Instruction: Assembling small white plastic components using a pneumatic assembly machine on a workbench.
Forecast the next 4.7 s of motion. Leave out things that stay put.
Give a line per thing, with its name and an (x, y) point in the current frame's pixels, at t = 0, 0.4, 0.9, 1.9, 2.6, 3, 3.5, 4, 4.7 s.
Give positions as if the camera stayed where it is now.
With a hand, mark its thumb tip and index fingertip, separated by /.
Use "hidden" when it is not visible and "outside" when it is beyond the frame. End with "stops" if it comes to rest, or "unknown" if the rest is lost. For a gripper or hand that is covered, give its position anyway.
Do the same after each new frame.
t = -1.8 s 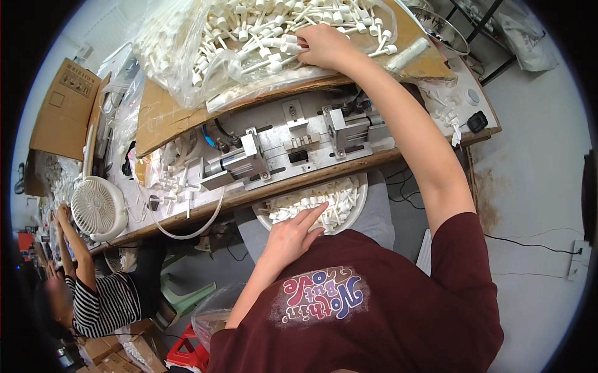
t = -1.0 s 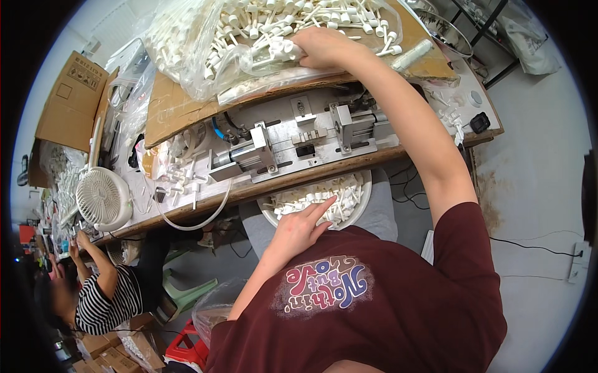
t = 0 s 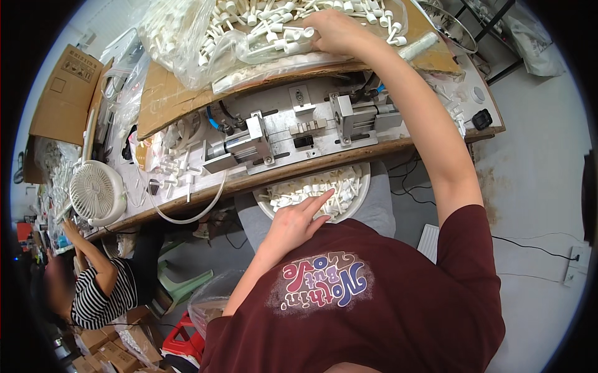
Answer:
white plastic cap with stem: hidden (308, 46) (301, 164) (302, 123) (305, 145) hidden hidden hidden hidden
white plastic cap with stem: hidden hidden hidden (333, 159) (336, 173) (305, 148) (303, 127) (302, 134) hidden
white plastic cap with stem: hidden (324, 51) (315, 164) (352, 162) (350, 178) (360, 173) (350, 170) (338, 172) (304, 144)
white plastic cap with stem: hidden hidden hidden (343, 119) (337, 134) (343, 128) (349, 132) (358, 136) (352, 128)
left hand: (326, 219)/(331, 191) (319, 205)/(319, 176) (305, 177)/(300, 156) (312, 158)/(310, 145) (338, 191)/(335, 164) (313, 164)/(308, 149) (309, 160)/(308, 148) (332, 187)/(323, 151) (309, 168)/(307, 154)
right hand: (318, 39)/(309, 30) (321, 48)/(305, 36) (321, 155)/(308, 141) (343, 155)/(340, 142) (336, 172)/(339, 159) (347, 160)/(344, 150) (346, 160)/(340, 147) (348, 165)/(340, 150) (341, 164)/(337, 147)

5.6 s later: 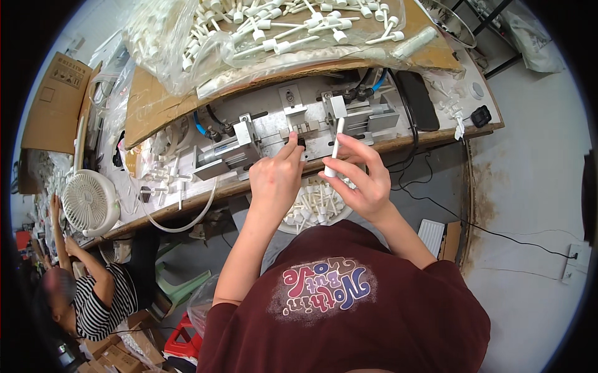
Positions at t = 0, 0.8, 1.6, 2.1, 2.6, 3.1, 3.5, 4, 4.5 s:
white plastic cap with stem: (334, 157) (305, 148) (290, 128) (298, 151) hidden hidden hidden hidden hidden
white plastic cap with stem: hidden hidden hidden hidden hidden hidden hidden (300, 171) (295, 158)
white plastic cap with stem: hidden hidden hidden hidden hidden hidden hidden (319, 132) (341, 151)
white plastic cap with stem: hidden hidden hidden hidden hidden hidden (315, 4) (301, 117) (340, 126)
left hand: (301, 162)/(299, 151) (313, 221)/(314, 205) (325, 221)/(324, 210) (314, 218)/(313, 213) (309, 217)/(309, 213) (310, 218)/(309, 215) (312, 216)/(313, 210) (304, 186)/(293, 165) (298, 177)/(297, 160)
right hand: (327, 173)/(331, 159) (311, 172)/(309, 157) (302, 159)/(306, 159) (301, 182)/(305, 168) (320, 32)/(325, 9) (324, 30)/(321, 14) (302, 14)/(299, 2) (280, 131)/(268, 127) (327, 132)/(316, 131)

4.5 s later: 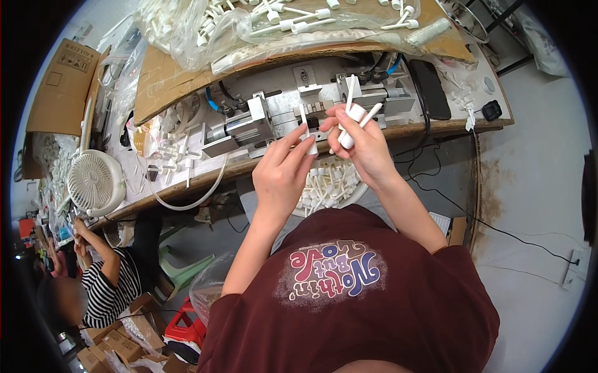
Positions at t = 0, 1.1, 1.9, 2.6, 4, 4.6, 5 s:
white plastic cap with stem: (307, 136) (304, 108) hidden hidden hidden hidden hidden
white plastic cap with stem: (355, 131) (350, 129) (338, 141) (335, 174) (306, 111) hidden hidden
white plastic cap with stem: (354, 106) (365, 138) (355, 147) (362, 125) (367, 155) (311, 127) (306, 105)
white plastic cap with stem: hidden (372, 136) (376, 134) (379, 132) (361, 125) (365, 150) (371, 152)
left hand: (311, 155)/(310, 138) (312, 141)/(313, 128) (337, 166)/(338, 144) (327, 191)/(333, 173) (322, 149)/(319, 130) (318, 150)/(317, 133) (314, 140)/(313, 127)
right hand: (342, 111)/(330, 110) (353, 128)/(342, 140) (343, 138)/(332, 148) (344, 134)/(334, 136) (348, 144)/(346, 129) (339, 144)/(348, 116) (346, 146)/(348, 128)

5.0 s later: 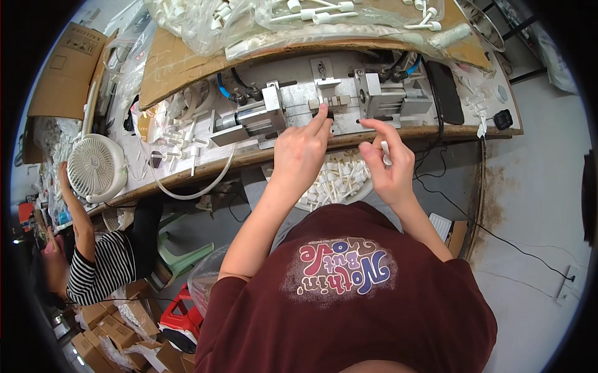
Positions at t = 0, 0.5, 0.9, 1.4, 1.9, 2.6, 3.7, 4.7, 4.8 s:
white plastic cap with stem: (321, 99) (320, 99) (319, 141) hidden hidden hidden hidden hidden hidden
white plastic cap with stem: (386, 153) (389, 137) (362, 151) (320, 103) (321, 98) hidden hidden hidden hidden
white plastic cap with stem: hidden hidden hidden hidden hidden hidden (331, 145) (322, 103) (321, 103)
white plastic cap with stem: hidden hidden hidden hidden hidden hidden (335, 97) (387, 136) (383, 134)
white plastic cap with stem: hidden hidden hidden hidden hidden hidden (352, 94) (390, 120) (392, 119)
left hand: (327, 135)/(327, 122) (329, 140)/(327, 124) (350, 178)/(359, 159) (326, 143)/(327, 129) (326, 138)/(327, 125) (344, 199)/(347, 147) (331, 163)/(324, 130) (330, 136)/(328, 124) (330, 136)/(327, 123)
right hand: (361, 144)/(365, 126) (387, 140)/(375, 142) (370, 133)/(357, 140) (359, 144)/(351, 142) (353, 138)/(348, 134) (319, 8)/outside (348, 139)/(336, 116) (375, 142)/(386, 126) (373, 141)/(383, 125)

